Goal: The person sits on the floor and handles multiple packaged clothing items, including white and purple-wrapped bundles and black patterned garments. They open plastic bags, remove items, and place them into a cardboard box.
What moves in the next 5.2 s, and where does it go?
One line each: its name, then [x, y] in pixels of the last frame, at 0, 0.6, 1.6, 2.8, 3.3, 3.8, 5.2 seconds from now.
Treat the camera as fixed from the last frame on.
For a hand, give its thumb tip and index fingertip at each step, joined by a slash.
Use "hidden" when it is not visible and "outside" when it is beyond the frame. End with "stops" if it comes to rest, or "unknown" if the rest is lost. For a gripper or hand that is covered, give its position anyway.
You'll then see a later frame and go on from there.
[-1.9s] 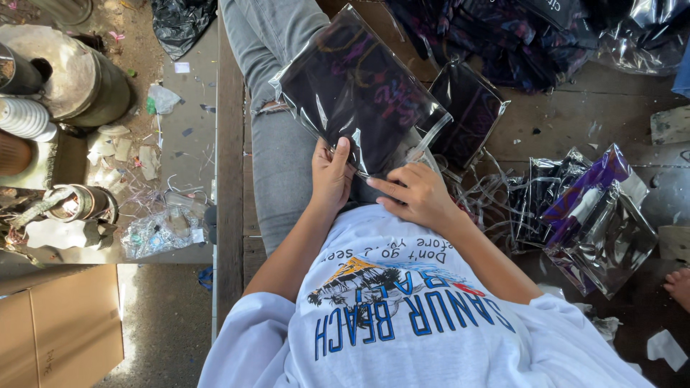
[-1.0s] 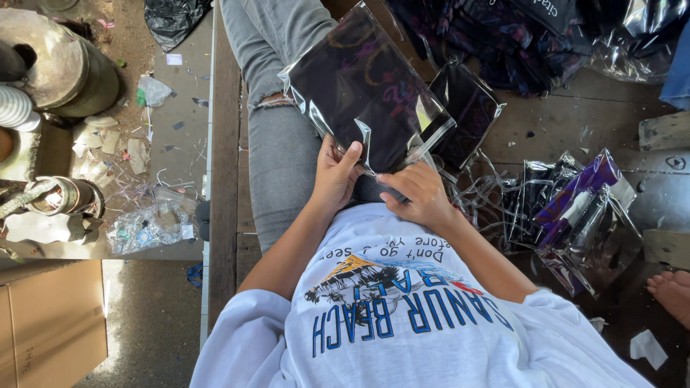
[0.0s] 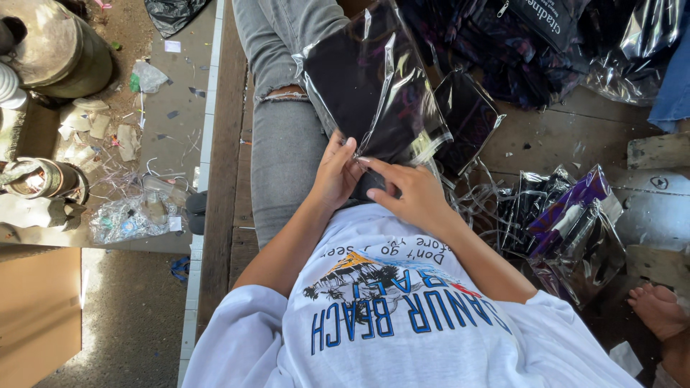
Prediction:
left hand: [351, 137]/[356, 120] [362, 140]/[374, 132] [364, 178]/[309, 113] [345, 170]/[347, 127] [346, 168]/[350, 126] [344, 168]/[348, 129] [350, 170]/[344, 125]
right hand: [368, 192]/[364, 158] [374, 167]/[377, 160] [389, 160]/[395, 139] [355, 178]/[360, 173] [360, 179]/[363, 171] [357, 182]/[360, 176] [357, 174]/[360, 167]

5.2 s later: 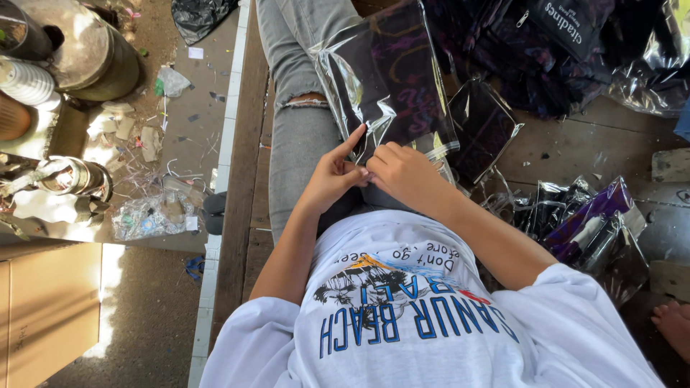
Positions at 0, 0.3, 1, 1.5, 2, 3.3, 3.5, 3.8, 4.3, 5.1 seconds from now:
black patterned pouch in clear plastic bag: [383, 86] [386, 84] [388, 84] [383, 87] [376, 87] [380, 98] [381, 100] [379, 100] [379, 96] [395, 92]
thin adhesive backing strip: [420, 161] [426, 156] [568, 143] hidden hidden hidden hidden hidden hidden hidden
left hand: [366, 173]/[361, 129] [368, 174]/[363, 128] [363, 173]/[363, 124] [343, 169]/[350, 127] [344, 171]/[351, 165] [344, 159]/[344, 164] [348, 161]/[348, 165] [348, 156]/[345, 162] [357, 154]/[352, 152] [378, 163]/[365, 164]
right hand: [373, 177]/[377, 170] [371, 176]/[381, 176] [600, 153]/[607, 153] [473, 213]/[480, 216] [437, 146]/[442, 151] [438, 133]/[438, 145] [437, 132]/[438, 143] [429, 139]/[434, 142] [428, 127]/[424, 135] [389, 169]/[390, 154]

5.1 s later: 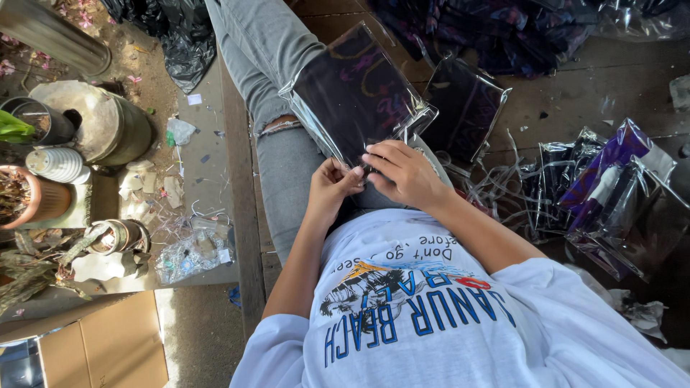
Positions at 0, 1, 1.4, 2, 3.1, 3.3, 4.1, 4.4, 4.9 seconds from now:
black patterned pouch in clear plastic bag: [358, 97] [355, 102] [356, 103] [361, 98] [369, 111] [362, 111] [373, 114] [415, 112] outside
left hand: [361, 168]/[351, 172] [359, 167]/[350, 171] [360, 170]/[350, 172] [359, 173]/[350, 173] [355, 180]/[349, 174] [358, 182]/[352, 175] [352, 183]/[339, 189] [351, 181]/[347, 185] [341, 164]/[347, 162]
right hand: [367, 173]/[366, 158] [381, 156]/[375, 140] [381, 168]/[374, 158] [399, 178]/[389, 151] [406, 143]/[387, 143] [416, 120]/[414, 119] [398, 172]/[387, 168] [416, 160]/[410, 137] outside

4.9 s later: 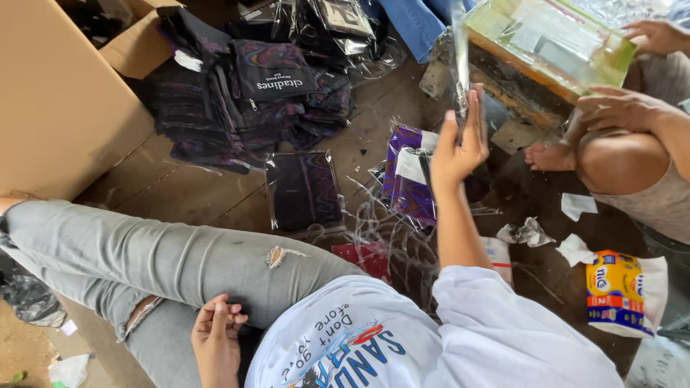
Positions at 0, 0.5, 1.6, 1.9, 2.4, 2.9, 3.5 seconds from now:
black patterned pouch in clear plastic bag: [461, 70] [453, 177] [456, 182] stops
black patterned pouch in clear plastic bag: [303, 190] [303, 190] [325, 99] [322, 147] [229, 245] [224, 267] [228, 266]
left hand: [219, 306]/[224, 299] [219, 300]/[223, 292] [219, 302]/[223, 294] [219, 305]/[223, 297] [209, 334]/[185, 314] [228, 342]/[194, 327] [222, 341]/[220, 354]
right hand: [456, 111]/[474, 95] [405, 177]/[413, 157] [340, 129]/[346, 119] [346, 144]/[351, 139] [262, 222]/[256, 215] [251, 247]/[250, 214] [225, 348]/[215, 348]

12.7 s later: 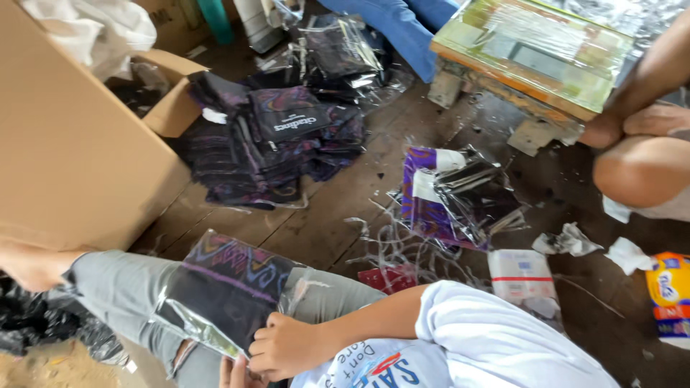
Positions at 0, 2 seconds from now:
black patterned pouch in clear plastic bag: [229, 293] [211, 299]
right hand: [256, 369]/[268, 365] [304, 283]/[310, 286]

